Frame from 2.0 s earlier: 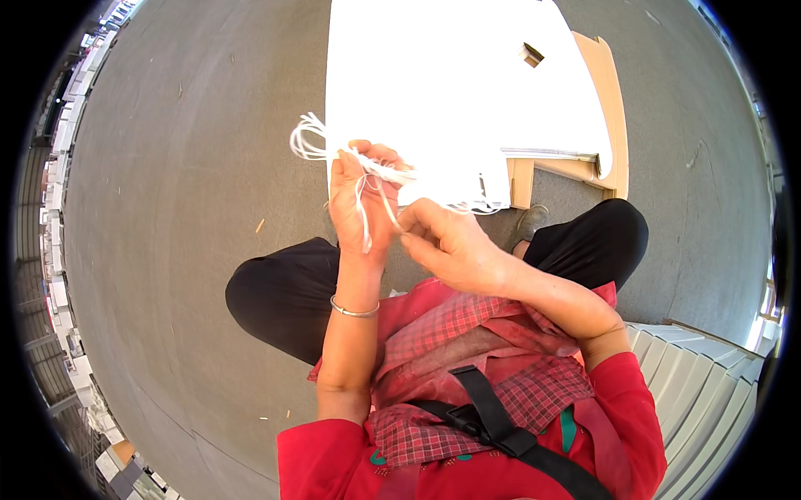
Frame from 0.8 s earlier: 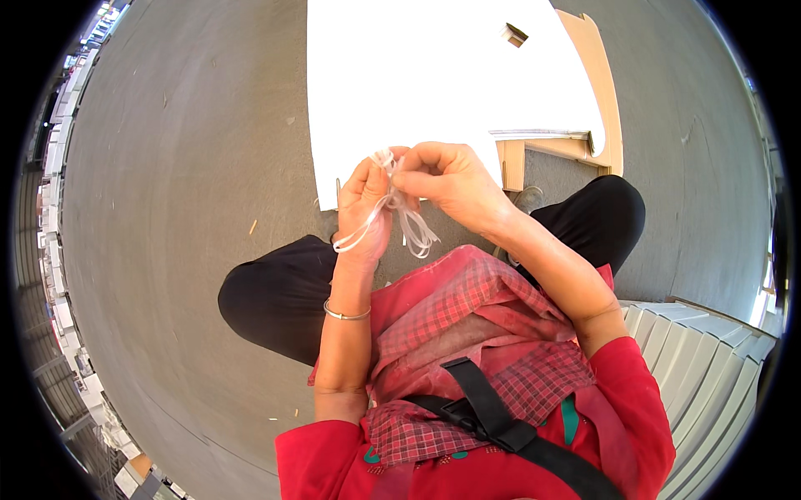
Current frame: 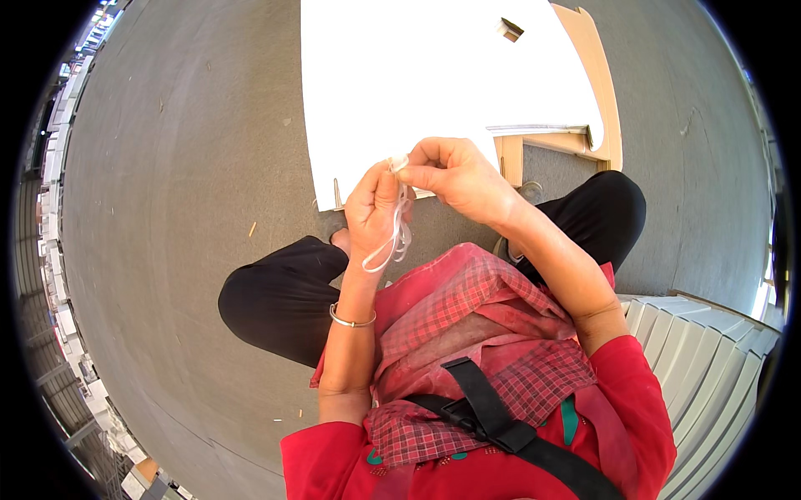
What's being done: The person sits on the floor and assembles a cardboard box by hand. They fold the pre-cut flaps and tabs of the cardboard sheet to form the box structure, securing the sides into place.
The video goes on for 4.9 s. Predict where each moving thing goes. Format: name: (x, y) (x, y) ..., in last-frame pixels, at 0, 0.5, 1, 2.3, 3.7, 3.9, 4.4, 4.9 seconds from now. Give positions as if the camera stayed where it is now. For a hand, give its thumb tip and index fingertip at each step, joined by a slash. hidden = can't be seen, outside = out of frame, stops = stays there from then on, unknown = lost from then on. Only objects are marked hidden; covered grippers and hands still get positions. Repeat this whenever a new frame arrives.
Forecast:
bundle of white plastic string: (399, 194) (391, 203) (396, 198) (402, 211) (409, 203) stops
left hand: (386, 171)/(406, 165) (372, 166)/(394, 161) (380, 167)/(392, 154) (395, 200)/(413, 174) (408, 193)/(416, 181) (391, 186)/(422, 188) (400, 198)/(409, 195) (379, 188)/(401, 189)
right hand: (401, 173)/(405, 180) (393, 194)/(408, 194) (400, 176)/(416, 184) (415, 150)/(409, 157) (402, 167)/(404, 163) (400, 165)/(407, 169) (408, 153)/(418, 160) (410, 153)/(419, 157)

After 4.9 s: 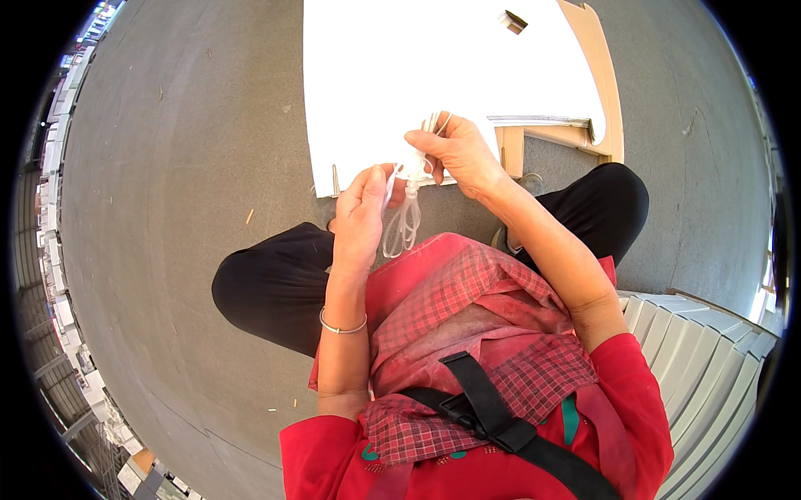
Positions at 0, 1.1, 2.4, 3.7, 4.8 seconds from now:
bundle of white plastic string: (412, 185) (374, 177) (470, 226) (313, 162) (339, 175)
left hand: (376, 170)/(399, 173) (382, 165)/(369, 155) (481, 244)/(463, 222) (292, 153)/(311, 150) (329, 151)/(345, 157)
right hand: (408, 135)/(418, 140) (385, 222)/(412, 225) (530, 15)/(542, 45) (490, 223)/(478, 210) (403, 286)/(376, 288)

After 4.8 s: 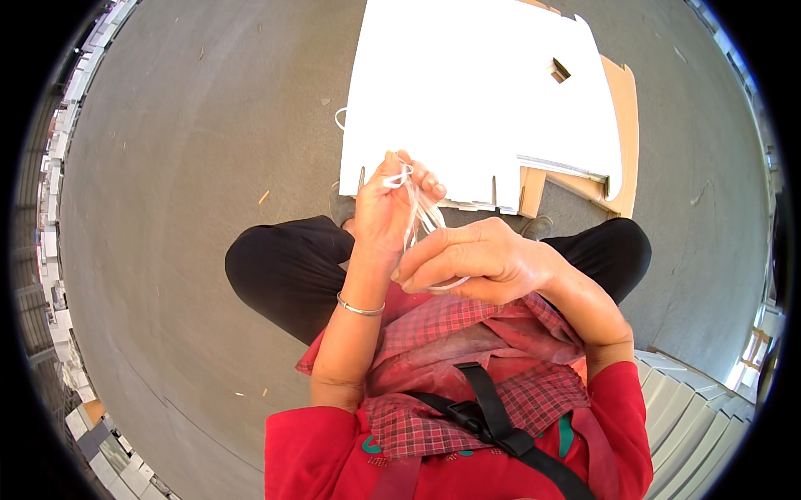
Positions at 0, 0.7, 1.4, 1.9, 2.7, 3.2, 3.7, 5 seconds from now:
bundle of white plastic string: (400, 175) (393, 171) (384, 173) (391, 178) (390, 174) (388, 172) (396, 179) (398, 182)
left hand: (386, 151)/(403, 161) (375, 154)/(394, 159) (366, 157)/(390, 169) (374, 164)/(408, 171) (370, 162)/(407, 163) (366, 160)/(406, 162) (370, 170)/(425, 168) (370, 175)/(422, 172)
right hand: (442, 291)/(422, 287) (420, 281)/(418, 274) (442, 228)/(445, 222) (430, 212)/(435, 204) (437, 225)/(434, 207) (430, 208)/(433, 200) (426, 217)/(440, 216) (430, 220)/(444, 220)

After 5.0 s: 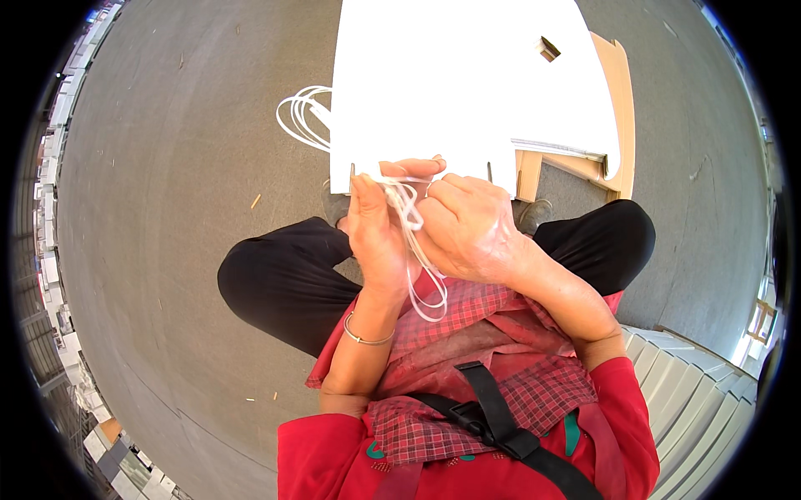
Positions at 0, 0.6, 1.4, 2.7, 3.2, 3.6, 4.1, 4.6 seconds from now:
bundle of white plastic string: (386, 185) (381, 184) (386, 184) (369, 175) (363, 167) (228, 166) (242, 229) (256, 271)
stack of white die-cut cardboard sheets: (456, 76) (456, 76) (456, 76) (456, 76) (456, 76) (456, 76) (450, 69) (447, 60)
left hand: (354, 180)/(410, 172) (344, 175)/(401, 165) (351, 176)/(409, 161) (364, 173)/(402, 164) (354, 159)/(392, 154) (235, 144)/(249, 149) (258, 223)/(239, 207) (323, 146)/(335, 156)
right hand: (423, 223)/(438, 222) (433, 222)/(434, 212) (435, 210)/(430, 194) (434, 206)/(430, 191) (418, 175)/(422, 170) (417, 159)/(419, 135) (523, 163)/(525, 172) (525, 148)/(530, 159)

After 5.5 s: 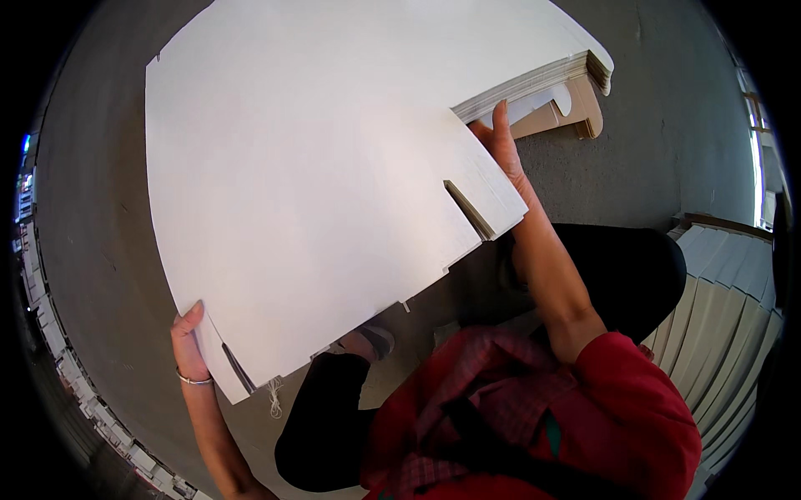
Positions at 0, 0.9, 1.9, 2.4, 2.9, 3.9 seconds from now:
stack of white die-cut cardboard sheets: (338, 131) (371, 86) (317, 91) (321, 89) (325, 108) (437, 85)
left hand: (198, 306)/(210, 286) (320, 263)/(319, 253) (289, 212)/(289, 210) (323, 251)/(314, 273) (327, 273)/(326, 260) (384, 337)/(387, 307)
right hand: (500, 98)/(445, 99) (478, 146)/(483, 146) (474, 154)/(490, 138) (478, 153)/(493, 141) (484, 145)/(485, 140) (489, 169)/(485, 165)

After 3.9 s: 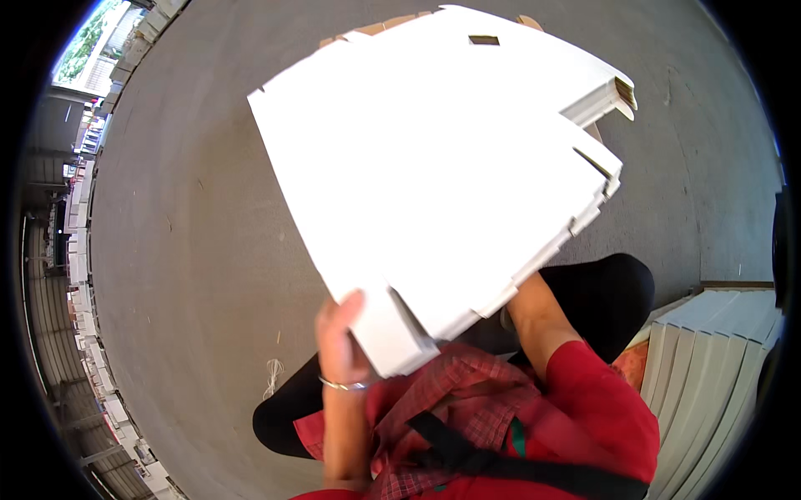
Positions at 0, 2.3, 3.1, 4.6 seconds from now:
stack of white die-cut cardboard sheets: (432, 156) (463, 167) (448, 167) (445, 162)
left hand: (360, 296)/(371, 286) (343, 208)/(313, 191) (319, 219)/(310, 184) (312, 184)/(321, 180)
right hand: (494, 227)/(495, 224) (544, 306)/(551, 296) (537, 302)/(544, 294) (534, 298)/(540, 292)

